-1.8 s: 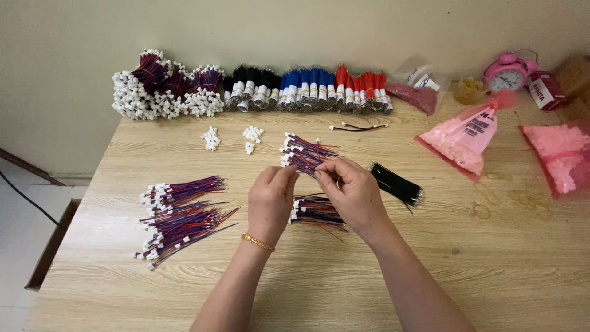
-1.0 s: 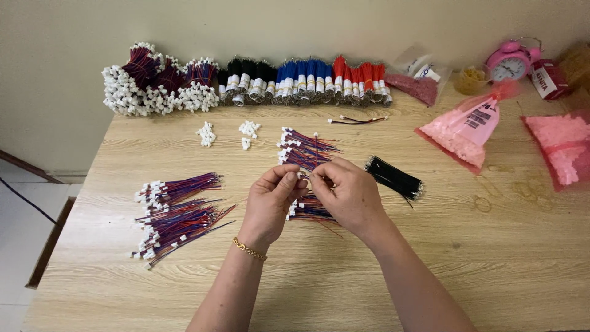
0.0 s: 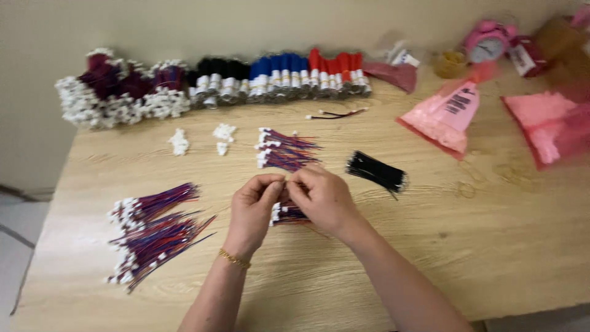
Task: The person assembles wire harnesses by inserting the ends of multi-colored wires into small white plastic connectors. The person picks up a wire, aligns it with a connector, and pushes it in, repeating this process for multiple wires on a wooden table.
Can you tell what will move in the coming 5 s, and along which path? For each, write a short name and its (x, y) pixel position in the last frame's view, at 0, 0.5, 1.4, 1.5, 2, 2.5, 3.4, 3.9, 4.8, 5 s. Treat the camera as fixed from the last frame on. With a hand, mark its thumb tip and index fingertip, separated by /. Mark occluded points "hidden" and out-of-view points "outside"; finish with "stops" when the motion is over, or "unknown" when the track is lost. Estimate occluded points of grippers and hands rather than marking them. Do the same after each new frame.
red and blue wires with white connector: (286, 183) (304, 186) (301, 189) (301, 189) hidden hidden hidden hidden hidden hidden
red and blue wires with white connector: hidden hidden (295, 150) (293, 151) (288, 173) (288, 179) (289, 183) (303, 193) stops
black wire: (288, 183) (311, 185) (305, 187) (305, 187) hidden hidden hidden hidden hidden hidden
black wire: hidden hidden (354, 146) (343, 149) (297, 171) (291, 179) (291, 183) (306, 192) stops
small bunch of black wires: hidden hidden hidden hidden hidden hidden hidden hidden (378, 135) (352, 143)
left hand: (278, 183)/(281, 177) (289, 185)/(287, 182) (287, 145)/(290, 144) (282, 150)/(285, 147) (273, 178)/(274, 167) (274, 183)/(277, 174) (280, 189)/(283, 181) (283, 207)/(289, 202) (273, 154)/(270, 149) (272, 159)/(269, 153)
right hand: (289, 184)/(291, 188) (367, 169)/(376, 157) (356, 146)/(353, 141) (344, 150)/(340, 148) (291, 175)/(291, 176) (288, 184)/(290, 188) (292, 183)/(293, 188) (364, 172)/(367, 167) (383, 140)/(383, 137) (354, 145)/(353, 143)

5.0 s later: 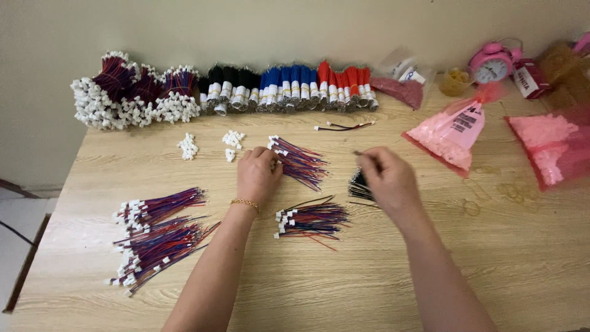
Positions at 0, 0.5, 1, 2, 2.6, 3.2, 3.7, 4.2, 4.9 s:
red and blue wires with white connector: (292, 172) (297, 173) (300, 186) (295, 195) (295, 191) (298, 193) (299, 192) (300, 194) (300, 198)
small bunch of black wires: (361, 155) (316, 176) (309, 187) (305, 192) stops
left hand: (279, 166)/(276, 161) (279, 178)/(287, 170) (291, 184)/(293, 184) (284, 183)/(290, 185) (281, 183)/(287, 189) (282, 183)/(293, 189) (281, 182)/(293, 188) (284, 182)/(294, 190) (294, 192)/(295, 201)
right hand: (363, 157)/(362, 155) (313, 181)/(310, 181) (306, 192)/(305, 188) (298, 196)/(302, 197) (299, 198)/(300, 194) (304, 199)/(305, 196) (305, 198)/(306, 198) stops

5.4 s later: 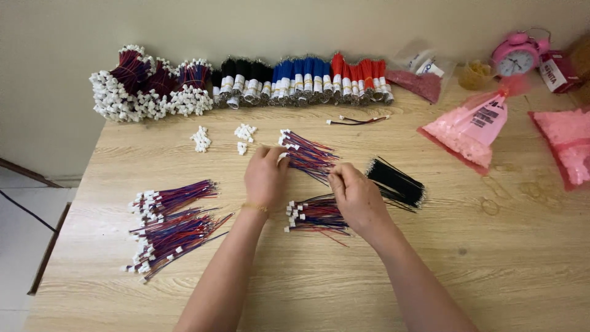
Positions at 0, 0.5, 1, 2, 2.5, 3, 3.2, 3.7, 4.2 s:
red and blue wires with white connector: hidden (308, 161) (310, 163) (305, 187) (305, 189) (311, 192) (309, 197) hidden hidden
small bunch of black wires: (333, 172) (335, 169) (327, 173) (318, 187) (316, 190) (319, 189) (317, 190) (321, 176) (323, 179)
left hand: (287, 160)/(285, 151) (298, 154)/(293, 149) (292, 163)/(297, 157) (296, 187)/(296, 175) (296, 192)/(294, 177) (306, 195)/(306, 183) (297, 193)/(298, 178) (290, 153)/(289, 144) (292, 154)/(288, 151)
right hand: (331, 176)/(332, 175) (332, 174)/(331, 173) (323, 174)/(323, 175) (314, 187)/(315, 186) (313, 191)/(312, 191) (315, 192)/(317, 193) (314, 198)/(317, 198) (320, 180)/(322, 177) (324, 183)/(323, 183)

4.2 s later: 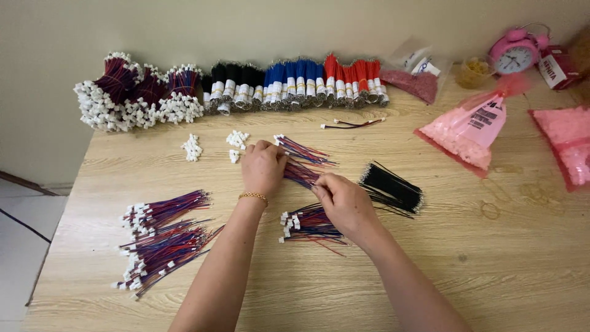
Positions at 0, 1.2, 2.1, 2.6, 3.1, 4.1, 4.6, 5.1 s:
red and blue wires with white connector: (296, 167) (294, 196) (302, 203) (318, 208) hidden hidden hidden hidden
red and blue wires with white connector: hidden hidden hidden hidden hidden (292, 177) (297, 194) (296, 199)
small bunch of black wires: (316, 185) (301, 198) (307, 204) hidden hidden hidden hidden hidden
small bunch of black wires: hidden hidden hidden hidden (399, 149) (314, 180) (309, 193) (314, 191)
pile of red, blue and black wire harnesses: (311, 225) (311, 225) (311, 225) (311, 225) (323, 245) (317, 246) stops
left hand: (285, 158)/(281, 155) (284, 195)/(286, 185) (296, 204)/(299, 194) (301, 215)/(299, 208) (310, 238)/(309, 222) (275, 178)/(274, 172) (291, 193)/(293, 186) (284, 193)/(290, 185)
right hand: (317, 189)/(316, 190) (303, 197)/(304, 200) (305, 207)/(307, 204) (381, 182)/(386, 175) (402, 154)/(403, 154) (317, 187)/(313, 185) (307, 199)/(304, 197) (306, 199)/(304, 195)

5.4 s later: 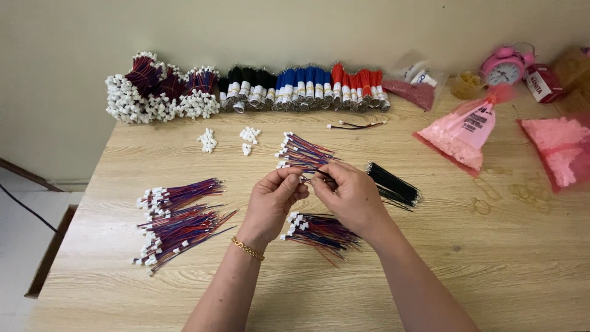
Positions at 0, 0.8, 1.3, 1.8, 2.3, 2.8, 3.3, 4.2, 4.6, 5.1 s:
red and blue wires with white connector: (309, 180) (309, 182) (312, 202) (314, 206) stops
red and blue wires with white connector: hidden hidden hidden (306, 167) (304, 168) (311, 179) (310, 180) (311, 182) (311, 184) (307, 188)
small bunch of black wires: (322, 174) (322, 176) (327, 172) (331, 165) (321, 172) (321, 177) (323, 174) (322, 177) (321, 178) (315, 180)
left hand: (295, 177)/(301, 173) (298, 181)/(302, 176) (296, 197)/(296, 194) (286, 172)/(286, 168) (288, 165)/(286, 159) (303, 179)/(306, 175) (295, 176)/(304, 171) (299, 178)/(305, 174) (300, 180)/(306, 176) (301, 184)/(306, 181)
right hand: (315, 182)/(314, 180) (316, 182)/(318, 183) (326, 184)/(327, 193) (328, 173)/(327, 174) (319, 177)/(318, 175) (314, 183)/(313, 180) (315, 183)/(317, 184) (314, 181)/(317, 184) (314, 184)/(316, 186) (311, 187)/(314, 189)

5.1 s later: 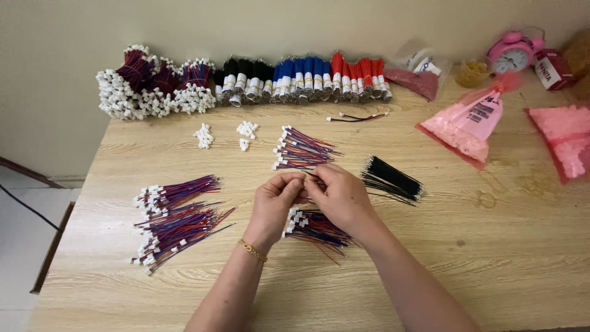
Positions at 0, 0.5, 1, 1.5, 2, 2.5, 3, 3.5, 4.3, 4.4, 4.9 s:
red and blue wires with white connector: (305, 184) (315, 193) (315, 193) (315, 193) hidden hidden hidden hidden hidden hidden hidden
red and blue wires with white connector: hidden (297, 168) (292, 161) (287, 162) (304, 178) (302, 180) (305, 181) (304, 183) stops
left hand: (299, 180)/(305, 176) (278, 170)/(275, 162) (272, 162)/(272, 155) (264, 160)/(270, 151) (297, 177)/(299, 176) (288, 174)/(299, 173) (293, 174)/(302, 174) (291, 177)/(300, 175) (294, 178)/(302, 178) (294, 179)/(302, 179) (296, 183)/(304, 185)
right hand: (309, 183)/(312, 184) (322, 172)/(319, 170) (313, 175)/(310, 173) (311, 179)/(306, 176) (308, 182)/(308, 176) (309, 181)/(310, 183) (311, 180)/(314, 183) (309, 182)/(313, 184) (309, 186)/(313, 187) (308, 186)/(312, 188) (304, 186)/(310, 189)

